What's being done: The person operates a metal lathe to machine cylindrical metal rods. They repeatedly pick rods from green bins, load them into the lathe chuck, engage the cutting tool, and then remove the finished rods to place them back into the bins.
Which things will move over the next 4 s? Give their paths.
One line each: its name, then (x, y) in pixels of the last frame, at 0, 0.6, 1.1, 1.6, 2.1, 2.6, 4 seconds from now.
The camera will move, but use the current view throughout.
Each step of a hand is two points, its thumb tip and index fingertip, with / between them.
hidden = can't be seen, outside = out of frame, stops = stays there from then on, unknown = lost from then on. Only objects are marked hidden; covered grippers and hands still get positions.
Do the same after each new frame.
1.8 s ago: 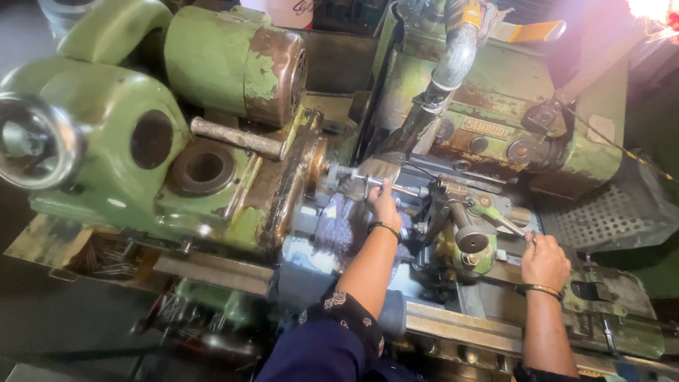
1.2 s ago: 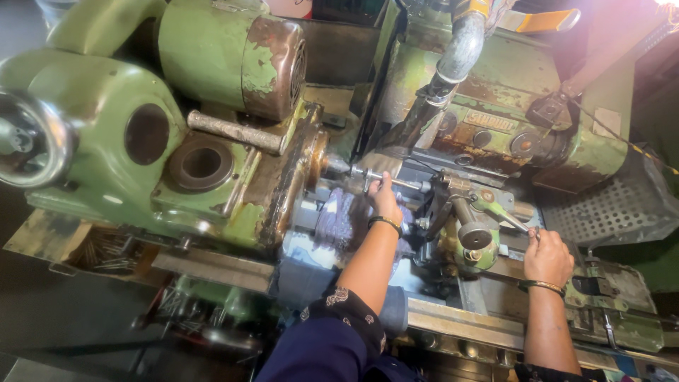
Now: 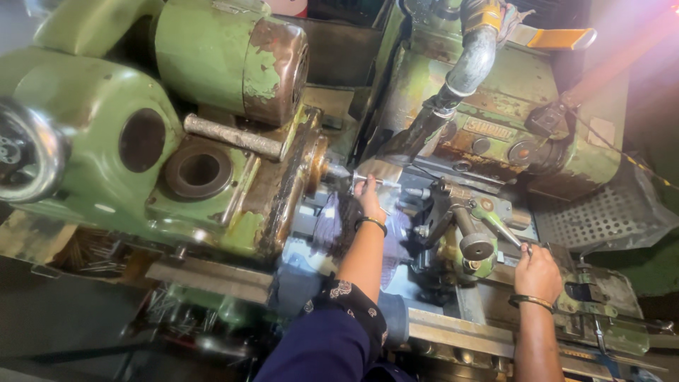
tailstock lever with black knob: (503, 230) (501, 231) (515, 231) (528, 223) stops
steel rod: (382, 183) (376, 208) (406, 226) (463, 261) outside outside outside
metal drive dog clamp: (354, 178) hidden hidden hidden (415, 367) outside outside
metal drive dog clamp: hidden (353, 180) (350, 176) (395, 185) (395, 185) hidden hidden
left hand: (370, 175)/(369, 178) (369, 177)/(368, 178) (365, 174)/(368, 176) (469, 242)/(465, 231) outside outside outside
right hand: (525, 247)/(528, 251) (520, 247)/(524, 254) (559, 251)/(557, 244) (568, 368)/(557, 361) (508, 345)/(503, 341) outside outside

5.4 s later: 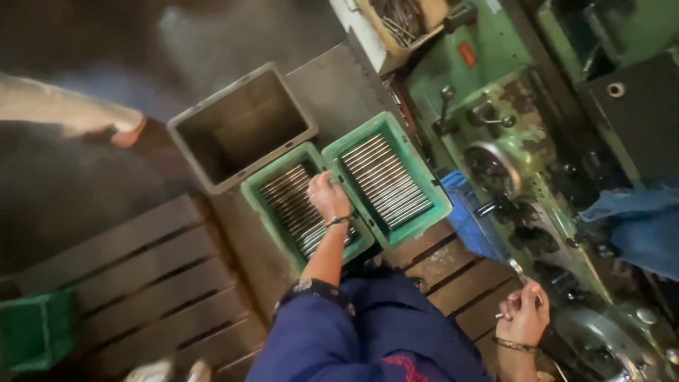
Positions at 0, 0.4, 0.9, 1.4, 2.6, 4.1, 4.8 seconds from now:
steel rod: hidden (317, 209) (361, 174) (558, 306) (630, 332) outside (596, 331)
small metal wrench: (521, 278) (498, 264) (513, 275) (577, 329) outside outside outside
metal drive dog clamp: (513, 264) (487, 251) (496, 259) (566, 306) (631, 333) outside (620, 295)
left hand: (334, 182)/(328, 173) (333, 220)/(329, 213) (370, 174)/(370, 161) (572, 285)/(585, 303) (648, 302)/(629, 336) outside (624, 304)/(622, 298)
right hand: (534, 286)/(529, 283) (508, 267)/(504, 266) (517, 281)/(512, 274) (578, 333)/(576, 323) outside outside outside

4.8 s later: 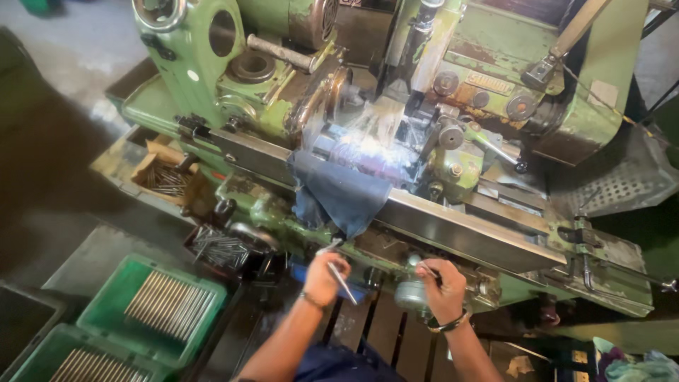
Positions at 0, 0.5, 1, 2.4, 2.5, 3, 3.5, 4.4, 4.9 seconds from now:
tailstock lever with black knob: (496, 150) (496, 150) (496, 150) (479, 149) stops
steel rod: hidden (389, 109) (389, 109) (394, 125) (393, 125) (391, 123) (391, 112) (380, 140) (381, 143)
steel rod: (342, 282) (293, 280) (364, 156) hidden hidden hidden (393, 127) (383, 125) (387, 129)
small metal wrench: (429, 271) (467, 291) (528, 194) hidden hidden hidden hidden hidden hidden
metal drive dog clamp: (330, 248) (265, 273) (340, 139) hidden hidden hidden hidden hidden (362, 125)
metal drive dog clamp: hidden (368, 103) (368, 103) (372, 120) (372, 121) (370, 119) (368, 111) hidden hidden
left hand: (335, 252)/(335, 249) (284, 271)/(281, 266) (366, 149)/(364, 146) (385, 122)/(386, 129) (385, 121)/(386, 128) (384, 119)/(385, 126) (380, 110)/(381, 117) (375, 121)/(376, 122) (373, 121)/(376, 124)
right hand: (421, 269)/(423, 267) (459, 288)/(458, 285) (522, 187)/(514, 187) (496, 165)/(498, 163) (496, 165)/(499, 163) (497, 165)/(498, 164) (492, 166)/(498, 170) (492, 162)/(496, 170) (488, 158)/(493, 168)

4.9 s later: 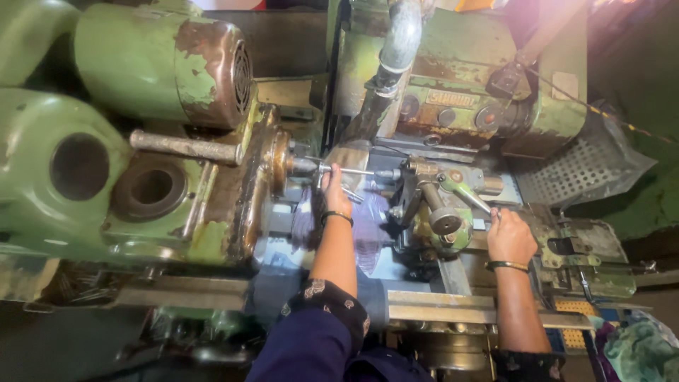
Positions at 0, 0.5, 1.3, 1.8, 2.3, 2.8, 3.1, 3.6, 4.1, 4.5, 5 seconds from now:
tailstock lever with black knob: (472, 197) (476, 196) (473, 197) (488, 195) (510, 198) stops
steel rod: (351, 195) (350, 191) (351, 192) (363, 189) (393, 179) outside outside outside outside outside outside
steel rod: (352, 171) (348, 167) (349, 169) (350, 168) (346, 160) (342, 151) (342, 151) (342, 151) hidden hidden hidden
metal drive dog clamp: (320, 173) (320, 168) (321, 169) (321, 167) (343, 174) (386, 187) (386, 187) hidden hidden hidden hidden
metal drive dog clamp: hidden hidden hidden hidden hidden (554, 371) outside outside outside outside outside
left hand: (333, 166)/(336, 166) (332, 167)/(334, 165) (334, 167)/(336, 166) (338, 161)/(341, 161) (358, 152)/(349, 140) outside outside/(485, 367) outside outside outside outside
right hand: (493, 210)/(499, 219) (495, 208)/(501, 219) (494, 212)/(500, 223) (518, 208)/(517, 201) (577, 332)/(570, 328) (493, 321)/(496, 314) (507, 337)/(502, 333) outside outside outside outside

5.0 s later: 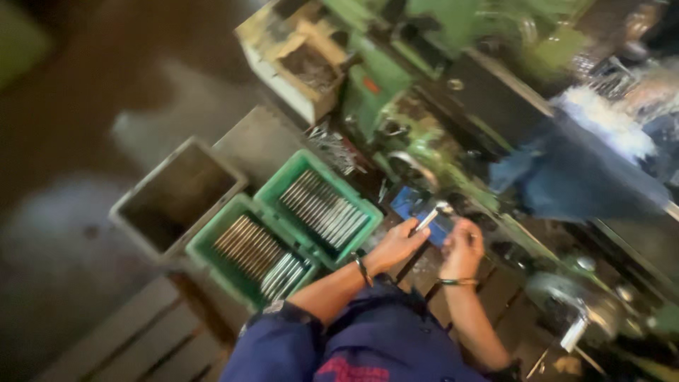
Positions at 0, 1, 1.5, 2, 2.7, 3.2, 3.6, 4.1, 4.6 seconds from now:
steel rod: (423, 223) (301, 206) hidden hidden hidden hidden hidden hidden hidden
steel rod: hidden hidden hidden (242, 231) (302, 192) (498, 242) (532, 258) (590, 290) (560, 260)
small metal wrench: (458, 221) (439, 246) (429, 240) (427, 238) (448, 244) (519, 258) (555, 282) (581, 310) (598, 289)
metal drive dog clamp: (443, 208) (426, 238) (417, 232) (413, 230) (430, 234) (501, 239) (534, 257) (591, 291) (562, 261)
left hand: (426, 230)/(422, 230) (293, 194)/(302, 208) (268, 212)/(257, 208) (250, 235)/(250, 226) (298, 190)/(300, 187) (494, 222)/(513, 232) (530, 229)/(538, 261) (608, 289)/(591, 282) (559, 229)/(565, 264)
right hand: (464, 225)/(462, 223) (445, 249)/(442, 248) (437, 243)/(435, 241) (434, 239)/(431, 238) (452, 249)/(449, 244) (520, 263)/(515, 255) (553, 283)/(554, 274) (596, 307)/(578, 310) (600, 304)/(607, 297)

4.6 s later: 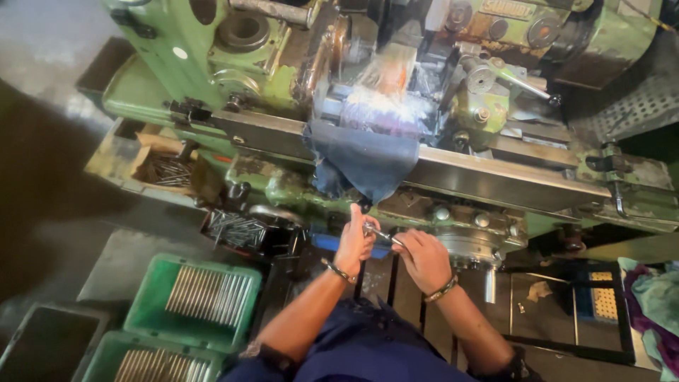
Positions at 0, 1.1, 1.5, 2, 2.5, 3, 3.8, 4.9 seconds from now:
tailstock lever with black knob: (527, 86) (527, 86) (527, 86) (527, 86) (527, 86) (503, 81) stops
steel rod: hidden hidden hidden (389, 59) (389, 59) (395, 68) (402, 78) (402, 70)
steel rod: (368, 228) (376, 210) (385, 210) (361, 211) (338, 212) (405, 51) hidden (369, 77)
small metal wrench: (388, 238) (409, 210) (424, 208) (441, 205) (539, 115) hidden hidden hidden
metal drive dog clamp: hidden hidden hidden hidden (365, 53) (370, 61) (376, 70) (375, 64)
metal drive dog clamp: (369, 228) (377, 210) (386, 210) (350, 201) (315, 192) (381, 36) hidden hidden
left hand: (353, 206)/(375, 229) (398, 200)/(392, 210) (409, 205)/(400, 209) (361, 208)/(362, 214) (327, 198)/(323, 189) (396, 38)/(398, 39) (391, 65)/(396, 72) (388, 60)/(390, 67)
right hand: (394, 248)/(398, 240) (406, 208)/(412, 204) (419, 206)/(423, 199) (436, 207)/(434, 204) (533, 115)/(525, 112) (519, 90)/(522, 84) (523, 101)/(525, 94) (517, 103)/(522, 101)

